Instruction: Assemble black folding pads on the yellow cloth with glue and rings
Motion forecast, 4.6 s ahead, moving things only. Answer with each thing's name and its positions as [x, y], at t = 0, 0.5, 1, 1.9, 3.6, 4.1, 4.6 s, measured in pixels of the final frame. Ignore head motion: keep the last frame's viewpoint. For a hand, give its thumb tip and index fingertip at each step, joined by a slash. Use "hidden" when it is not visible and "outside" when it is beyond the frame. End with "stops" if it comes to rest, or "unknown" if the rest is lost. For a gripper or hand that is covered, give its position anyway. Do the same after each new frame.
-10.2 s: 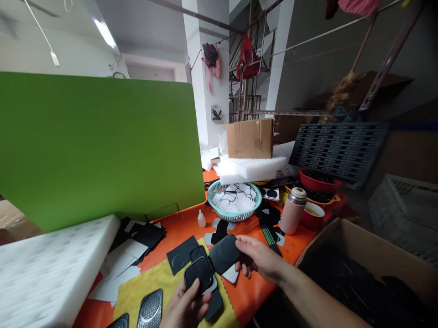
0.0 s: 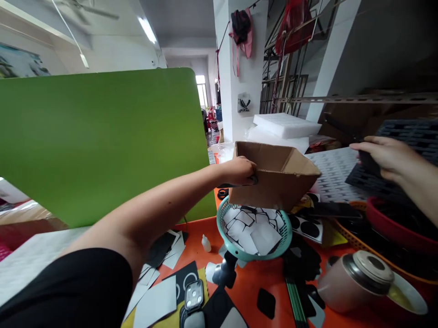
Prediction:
open brown cardboard box: [272, 178] [276, 182] [274, 184] [266, 187] stops
black folding pad: hidden hidden hidden outside hidden [182, 297] outside
black folding pad: hidden hidden hidden [95, 320] hidden [32, 217] [32, 217]
left hand: [254, 184]/[250, 180] [241, 183]/[239, 182] [245, 190]/[245, 187] outside unknown

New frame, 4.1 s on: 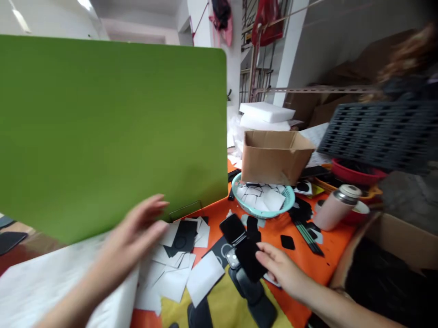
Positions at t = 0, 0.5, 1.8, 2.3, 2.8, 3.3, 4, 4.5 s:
open brown cardboard box: [275, 158] [275, 158] [265, 153] stops
black folding pad: [243, 246] [307, 264] [295, 160] hidden hidden hidden hidden hidden
black folding pad: [243, 276] [243, 276] [243, 276] [243, 276] [243, 276] [240, 254] outside outside
right hand: [258, 253]/[252, 253] [328, 268]/[312, 268] [298, 162]/[295, 162] unknown

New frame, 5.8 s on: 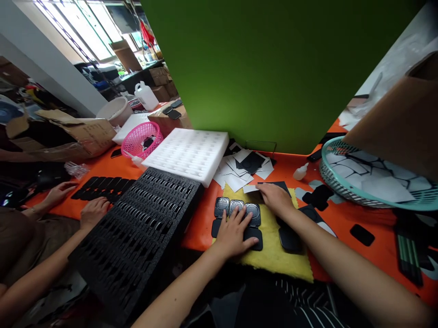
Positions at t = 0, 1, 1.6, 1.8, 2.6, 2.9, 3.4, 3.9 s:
black folding pad: [253, 227] [254, 224] [265, 235] [265, 235] [254, 227] stops
black folding pad: [288, 232] [288, 232] [288, 232] [288, 232] [286, 227] [284, 227] [271, 226] [272, 227]
black ring sheet with white backing: [255, 189] [324, 213] [349, 227] [350, 234] [353, 239] stops
left hand: [257, 240]/[252, 213] [262, 236]/[263, 231] [201, 205]/[137, 179] [234, 214]/[220, 189] [263, 244]/[260, 216] [261, 241]/[257, 214] unknown
right hand: [263, 191]/[256, 186] [335, 217]/[335, 208] [361, 230]/[361, 218] [363, 235]/[369, 223] [283, 231]/[284, 210] [283, 226]/[286, 213] [276, 228]/[272, 217] [272, 241]/[270, 218]

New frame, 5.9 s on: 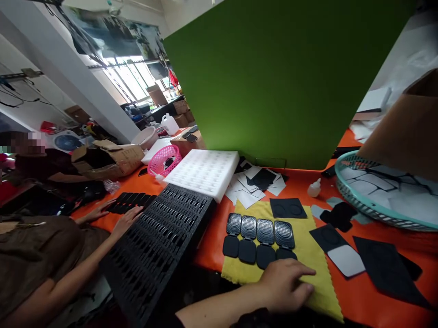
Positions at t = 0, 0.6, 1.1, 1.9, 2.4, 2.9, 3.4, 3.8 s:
black folding pad: hidden hidden [340, 277] [309, 253] [306, 241] stops
black folding pad: hidden [293, 255] [273, 253] [277, 256] [303, 274] [311, 276] [306, 272] [304, 272]
left hand: [318, 297]/[323, 278] [296, 256]/[291, 237] [277, 249]/[277, 241] [282, 255]/[283, 247] [307, 277]/[308, 269] [312, 285]/[314, 283] [307, 283]/[307, 283] [304, 282]/[304, 283]

